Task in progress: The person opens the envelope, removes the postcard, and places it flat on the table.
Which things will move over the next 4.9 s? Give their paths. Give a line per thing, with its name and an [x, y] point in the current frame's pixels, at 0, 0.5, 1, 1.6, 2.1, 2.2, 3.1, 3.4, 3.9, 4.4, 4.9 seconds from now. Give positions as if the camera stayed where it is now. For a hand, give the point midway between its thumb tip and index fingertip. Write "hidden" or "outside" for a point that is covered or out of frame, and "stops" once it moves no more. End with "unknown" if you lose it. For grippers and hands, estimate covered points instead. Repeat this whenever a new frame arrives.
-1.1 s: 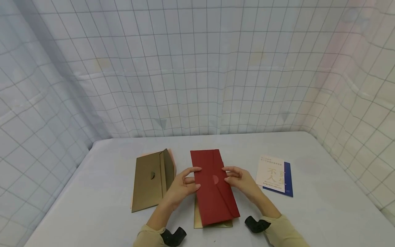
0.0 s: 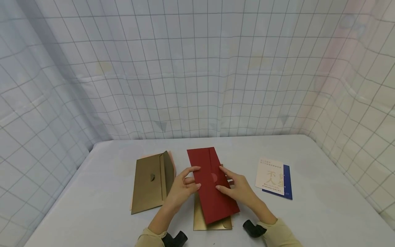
right hand: [212, 176] [214, 177] [215, 175] [215, 173] [222, 165] [223, 164] [225, 162] [224, 163] [223, 165] [221, 168] [220, 168]

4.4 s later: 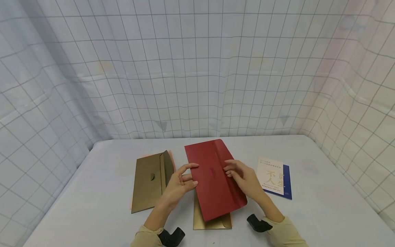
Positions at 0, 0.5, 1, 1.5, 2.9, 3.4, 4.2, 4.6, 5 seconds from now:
red envelope: [215, 178] [217, 181] [220, 183] [220, 184] [218, 184] [216, 185] [214, 184] [213, 183] [212, 182]

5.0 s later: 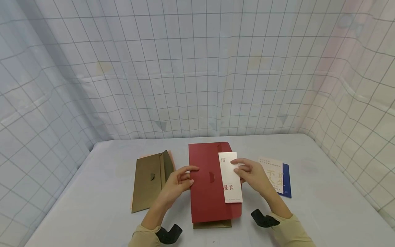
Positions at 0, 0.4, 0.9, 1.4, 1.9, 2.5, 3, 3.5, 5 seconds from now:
red envelope: [212, 182] [211, 182] [211, 182] [209, 181] [208, 181] [204, 179] [198, 176] [191, 174] [164, 171]
white postcard with red characters: [230, 177] [229, 176] [230, 175] [231, 174] [233, 173] [236, 171] [240, 169] [248, 166] [270, 166]
left hand: [190, 175] [189, 177] [188, 177] [187, 176] [185, 175] [181, 173] [175, 170] [168, 168] [142, 164]
right hand: [226, 167] [228, 166] [230, 165] [232, 164] [235, 163] [238, 161] [243, 158] [252, 156] [274, 158]

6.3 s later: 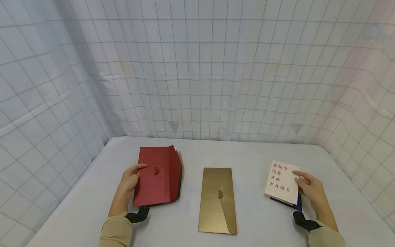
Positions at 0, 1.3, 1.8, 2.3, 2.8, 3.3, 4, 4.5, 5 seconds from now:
left hand: [136, 170] [141, 173] [142, 171] [142, 171] [143, 170] [145, 168] [151, 167] [158, 166] [165, 167]
right hand: [288, 176] [289, 180] [293, 179] [295, 180] [295, 179] [294, 178] [287, 173] [282, 173] [277, 172]

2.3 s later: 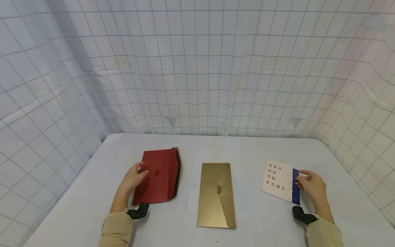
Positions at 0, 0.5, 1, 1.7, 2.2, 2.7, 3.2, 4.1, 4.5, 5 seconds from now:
left hand: [140, 167] [141, 166] [142, 165] [148, 163] [156, 163] [163, 164] [170, 165] [178, 168] [182, 169] [188, 175]
right hand: [293, 175] [293, 174] [292, 173] [285, 168] [280, 168] [275, 167] [271, 168] [266, 168] [263, 166] [259, 166]

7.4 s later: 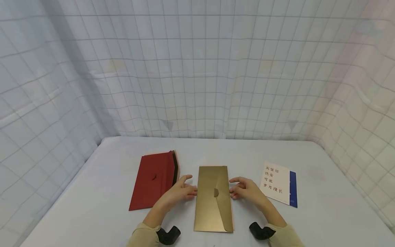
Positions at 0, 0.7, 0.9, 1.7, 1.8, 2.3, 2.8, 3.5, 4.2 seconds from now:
gold envelope: [214, 198] [212, 198] [212, 198] [214, 193] [214, 193] [216, 190] [215, 189] stops
left hand: [188, 181] [188, 181] [189, 180] [197, 185] [198, 185] [200, 184] [200, 182] [201, 184] [198, 181]
right hand: [225, 184] [219, 189] [220, 188] [222, 184] [222, 183] [223, 180] [219, 180] [217, 186] [221, 181]

